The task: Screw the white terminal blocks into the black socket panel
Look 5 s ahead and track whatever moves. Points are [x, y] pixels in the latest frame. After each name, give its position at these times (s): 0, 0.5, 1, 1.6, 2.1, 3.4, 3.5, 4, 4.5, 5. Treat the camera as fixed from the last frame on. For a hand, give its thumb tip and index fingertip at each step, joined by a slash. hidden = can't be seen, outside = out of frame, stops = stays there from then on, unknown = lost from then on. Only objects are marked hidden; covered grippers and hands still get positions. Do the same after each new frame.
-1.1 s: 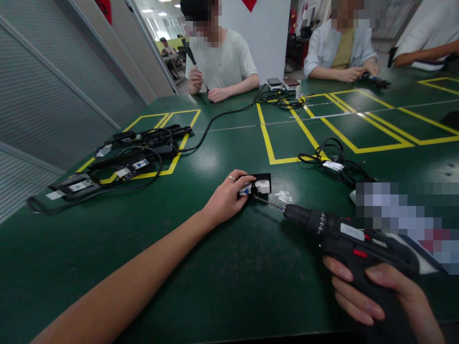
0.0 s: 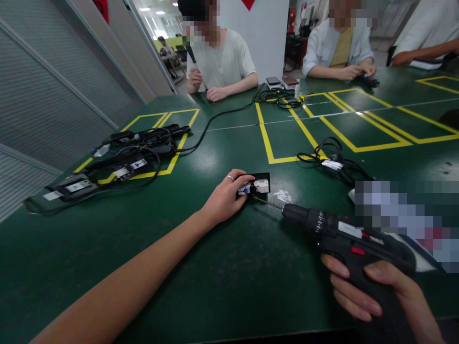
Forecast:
left hand: [244, 193]/[256, 179] [246, 193]/[256, 179] [250, 195]/[256, 179] [252, 195]/[256, 179] stops

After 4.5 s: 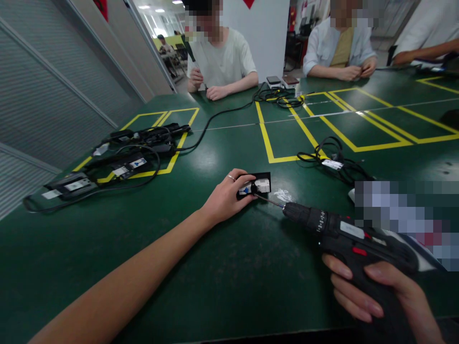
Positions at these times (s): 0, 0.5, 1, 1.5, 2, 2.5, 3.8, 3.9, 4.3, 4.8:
black cordless drill: [356, 249] [357, 250] [355, 249] [356, 250] [358, 252] [377, 248] [313, 234] [310, 231] [306, 220] [306, 220]
left hand: [254, 196]/[257, 179] [253, 195]/[258, 180] [253, 195]/[257, 180] [252, 195]/[257, 181] [254, 197]/[257, 180] [253, 199]/[255, 182] [252, 202]/[255, 183] [252, 202]/[256, 183] [252, 201]/[256, 184] [249, 205]/[255, 186]
right hand: [368, 268]/[352, 276] [367, 268]/[350, 275] [368, 268]/[349, 274] [368, 267]/[350, 276] [370, 271]/[349, 280] [380, 260]/[344, 245] [306, 281]/[305, 245] [302, 277]/[304, 244] [308, 280]/[302, 245] [249, 200]/[249, 207]

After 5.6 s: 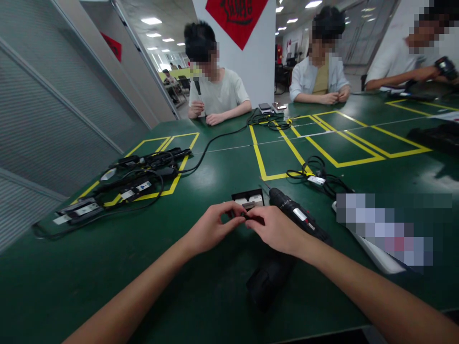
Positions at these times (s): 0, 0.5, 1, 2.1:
small black plastic clip: [245, 216] [237, 227] [168, 214] [163, 220]
left hand: [244, 218]/[247, 214] [235, 230]/[238, 231] [167, 212]/[168, 214] [244, 217]/[250, 202]
right hand: [247, 222]/[242, 224] [245, 227]/[239, 219] [244, 224]/[239, 222] [255, 217]/[247, 203]

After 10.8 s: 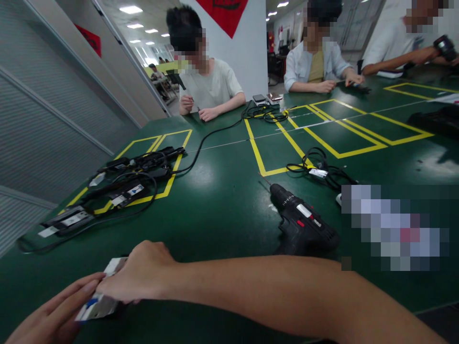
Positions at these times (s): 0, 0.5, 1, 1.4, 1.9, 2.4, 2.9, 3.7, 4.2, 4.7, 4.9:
black socket panel with white terminal blocks: [104, 290] [135, 266] [161, 246] [234, 200] [239, 204] [244, 199] stops

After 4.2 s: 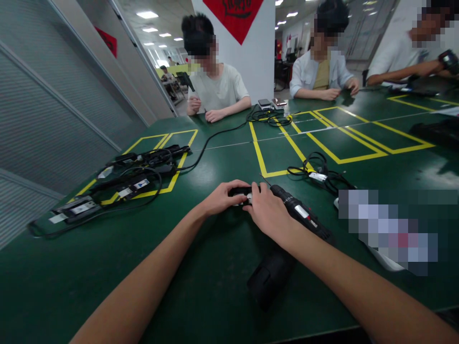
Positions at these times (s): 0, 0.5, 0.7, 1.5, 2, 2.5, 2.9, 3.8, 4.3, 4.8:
black cordless drill: [293, 227] [293, 227] [293, 227] [294, 228] [312, 226] [334, 270] [349, 274] [342, 268] [340, 260] [340, 251]
left hand: [247, 198]/[253, 188] [247, 197]/[254, 188] [245, 192]/[251, 183] [307, 283]/[285, 227] [309, 284]/[297, 229] outside/[309, 272] [257, 311]/[276, 283] [245, 210]/[245, 186] stops
right hand: [247, 203]/[251, 185] [247, 203]/[251, 186] [248, 204]/[251, 185] [317, 233]/[308, 218] [334, 286]/[326, 278] unknown

